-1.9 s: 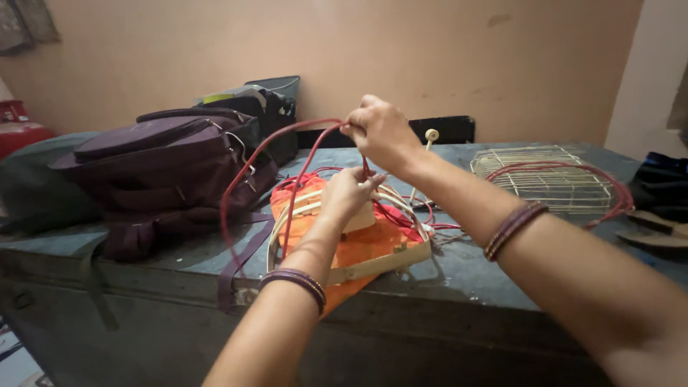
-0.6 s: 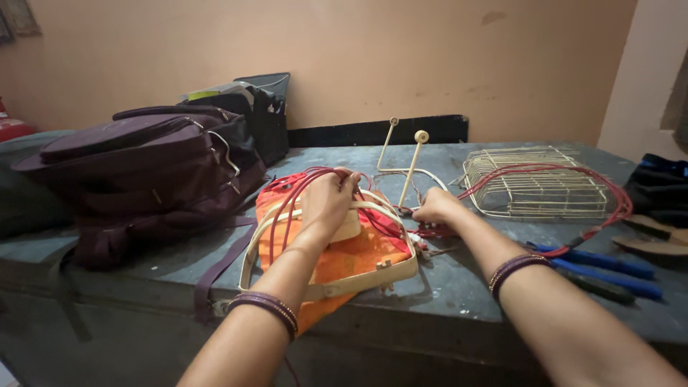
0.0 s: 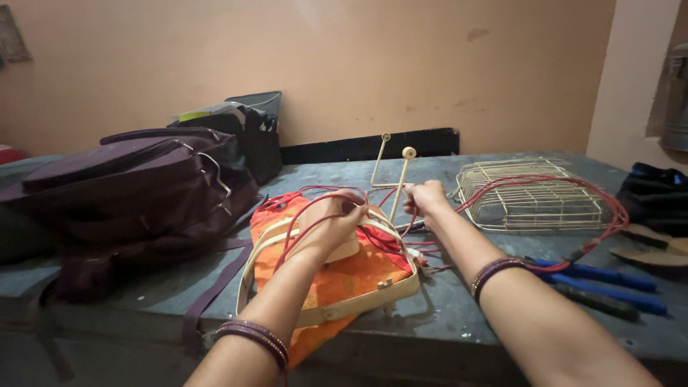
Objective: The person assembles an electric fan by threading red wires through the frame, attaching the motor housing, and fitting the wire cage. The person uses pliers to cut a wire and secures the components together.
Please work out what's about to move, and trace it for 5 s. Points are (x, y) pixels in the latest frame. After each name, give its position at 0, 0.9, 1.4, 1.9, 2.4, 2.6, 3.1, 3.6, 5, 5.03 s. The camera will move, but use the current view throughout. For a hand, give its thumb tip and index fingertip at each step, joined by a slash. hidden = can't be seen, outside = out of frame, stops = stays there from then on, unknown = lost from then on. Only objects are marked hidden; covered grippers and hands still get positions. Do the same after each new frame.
cream fan frame with motor: (333, 249) (349, 234) (351, 228) (349, 222) (346, 229) (335, 240) (315, 261) (314, 260) (313, 248) (312, 246)
long red electric wire: (392, 215) (416, 192) (421, 194) (415, 191) (411, 202) (408, 211) (384, 237) (367, 234) (351, 213) (346, 213)
left hand: (369, 206)/(363, 203) (371, 180)/(368, 182) (368, 170)/(364, 170) (364, 167)/(360, 168) (366, 175)/(362, 175) (361, 192)/(360, 191) (351, 210)/(348, 209) (353, 217)/(354, 202) (330, 193)/(331, 191) (328, 190)/(330, 187)
right hand: (408, 187)/(408, 192) (410, 142)/(408, 156) (407, 148)/(413, 152) (419, 146)/(415, 140) (405, 148)/(396, 139) (407, 170)/(394, 158) (375, 228)/(375, 217) (356, 220)/(358, 219) (363, 215)/(366, 208) (365, 214)/(367, 208)

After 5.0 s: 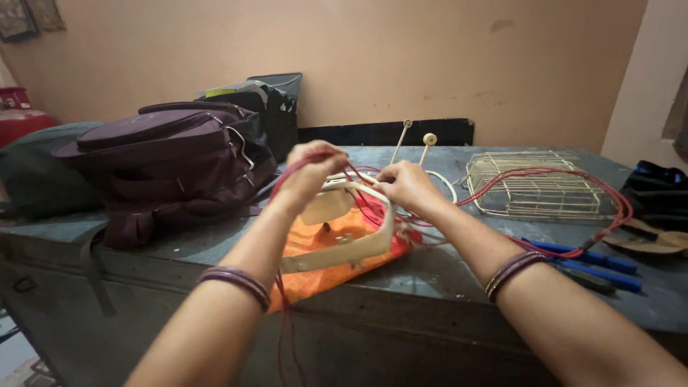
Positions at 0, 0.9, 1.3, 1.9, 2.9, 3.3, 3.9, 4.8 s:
cream fan frame with motor: (328, 211) (317, 220) (317, 231) (327, 231) (318, 227) (316, 233) (316, 234) (322, 233)
long red electric wire: (360, 183) (354, 192) (369, 208) (402, 223) (401, 226) (399, 227) (395, 217) (375, 211)
left hand: (345, 161)/(347, 159) (320, 158)/(326, 162) (332, 164)/(337, 172) (367, 192)/(355, 192) (357, 180)/(349, 190) (356, 181)/(348, 195) (357, 191)/(341, 199) (349, 195)/(344, 197)
right hand: (376, 186)/(378, 181) (372, 205)/(374, 202) (433, 185)/(433, 188) (403, 196)/(410, 198) (412, 214)/(395, 206) (386, 194)/(395, 210) (384, 204)/(388, 205) (342, 186)/(349, 188)

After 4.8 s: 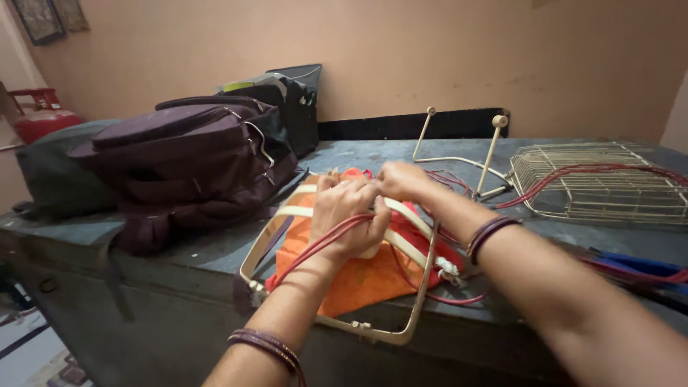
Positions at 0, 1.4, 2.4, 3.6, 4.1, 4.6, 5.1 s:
cream fan frame with motor: (349, 242) (348, 162) (362, 109) (365, 122) (366, 129) (381, 127) (383, 148)
long red electric wire: (414, 220) (482, 248) (452, 230) (421, 239) (432, 257) (352, 186) (362, 241)
left hand: (383, 201)/(377, 203) (367, 201)/(365, 210) (328, 170)/(339, 168) (358, 187)/(343, 199) (351, 179)/(342, 184) (224, 161)/(226, 165) (304, 240)/(282, 214)
right hand: (370, 187)/(377, 189) (415, 112)/(432, 131) (445, 61)/(460, 73) (440, 83)/(448, 96) (438, 95)/(446, 108) (454, 92)/(460, 108) (439, 109)/(449, 118)

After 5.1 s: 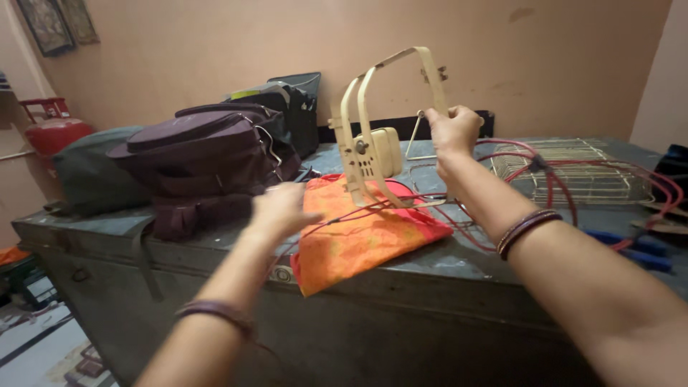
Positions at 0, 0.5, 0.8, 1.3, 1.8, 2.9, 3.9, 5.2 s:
cream fan frame with motor: (383, 145) (381, 150) (381, 149) (375, 150) (378, 126) (408, 103) (408, 112) (401, 142)
long red electric wire: (371, 209) (367, 191) (342, 195) (387, 200) (331, 183) (378, 197) stops
orange cloth bag: (360, 234) (360, 234) (360, 234) (360, 234) (360, 234) (360, 234) (330, 194) (315, 141)
left hand: (319, 221)/(299, 200) (331, 205)/(331, 207) (276, 229)/(267, 236) (365, 206)/(358, 206) (270, 227)/(265, 232) (330, 189)/(346, 198) (306, 166)/(298, 165) (340, 161)/(329, 171)
right hand: (428, 113)/(436, 120) (428, 118)/(436, 127) (432, 120)/(436, 128) (421, 114)/(429, 125) (441, 103)/(444, 108) (470, 67)/(476, 77) (474, 74)/(481, 80) (454, 111)/(456, 114)

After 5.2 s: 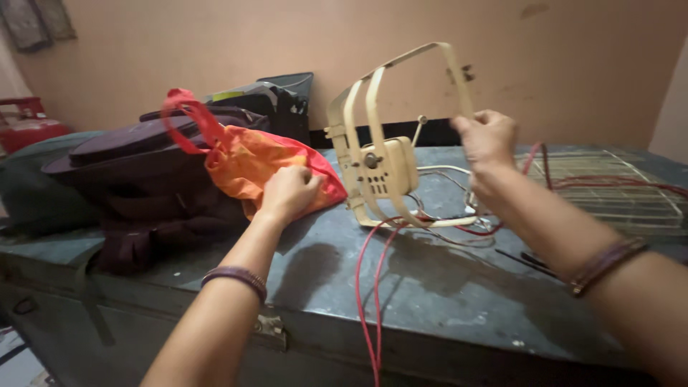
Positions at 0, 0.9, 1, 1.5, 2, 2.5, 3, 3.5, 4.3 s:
cream fan frame with motor: (392, 156) (396, 149) (394, 144) (419, 147) (412, 153) (403, 157) (402, 157) (420, 161) (429, 157)
long red electric wire: (374, 247) (332, 201) (318, 198) (334, 277) (433, 255) (297, 307) (397, 244) (323, 352) (327, 343)
orange cloth bag: (263, 167) (185, 276) stops
left hand: (321, 177)/(308, 188) (319, 178)/(320, 199) (293, 177)/(297, 196) (262, 228)/(247, 235) (404, 212)/(394, 220) (295, 238)/(282, 250) (360, 221)/(352, 217) (326, 254)/(304, 246) (319, 314)/(334, 308)
right hand: (455, 121)/(458, 123) (469, 118)/(471, 126) (471, 115)/(474, 126) (489, 118)/(494, 123) (482, 122)/(486, 128) (475, 122)/(480, 128) (476, 121)/(480, 129) (484, 129)/(491, 135) (501, 126)/(507, 132)

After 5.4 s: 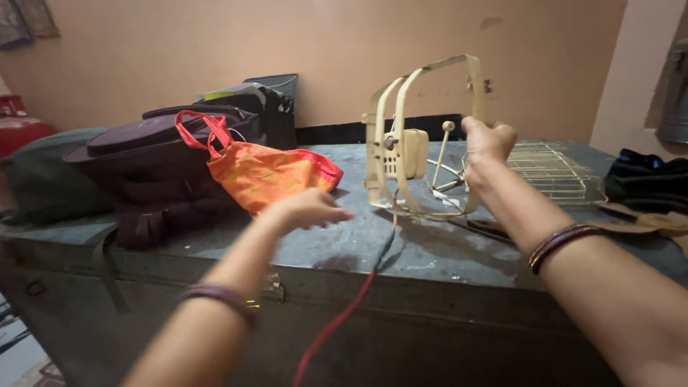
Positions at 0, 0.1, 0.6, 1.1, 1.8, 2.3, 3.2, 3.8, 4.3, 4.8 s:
cream fan frame with motor: (411, 148) (407, 146) (410, 151) (395, 148) (401, 148) (394, 154) (401, 155) stops
long red electric wire: (360, 296) (370, 299) (295, 302) (392, 289) (388, 278) (411, 283) (357, 290) (377, 267) (342, 279) (377, 285)
left hand: (350, 218)/(337, 221) (390, 216)/(373, 221) (296, 260)/(298, 263) (402, 211)/(397, 215) (384, 211)/(365, 218) (407, 225)/(396, 224) (410, 234)/(400, 230) (384, 190)/(397, 182) (365, 197)/(359, 196) (380, 194)/(364, 190)
right hand: (466, 122)/(474, 125) (463, 122)/(469, 126) (464, 125)/(469, 127) (451, 124)/(458, 125) (460, 123)/(469, 128) (448, 127)/(458, 130) (457, 132)/(467, 134) (463, 137)/(477, 141) stops

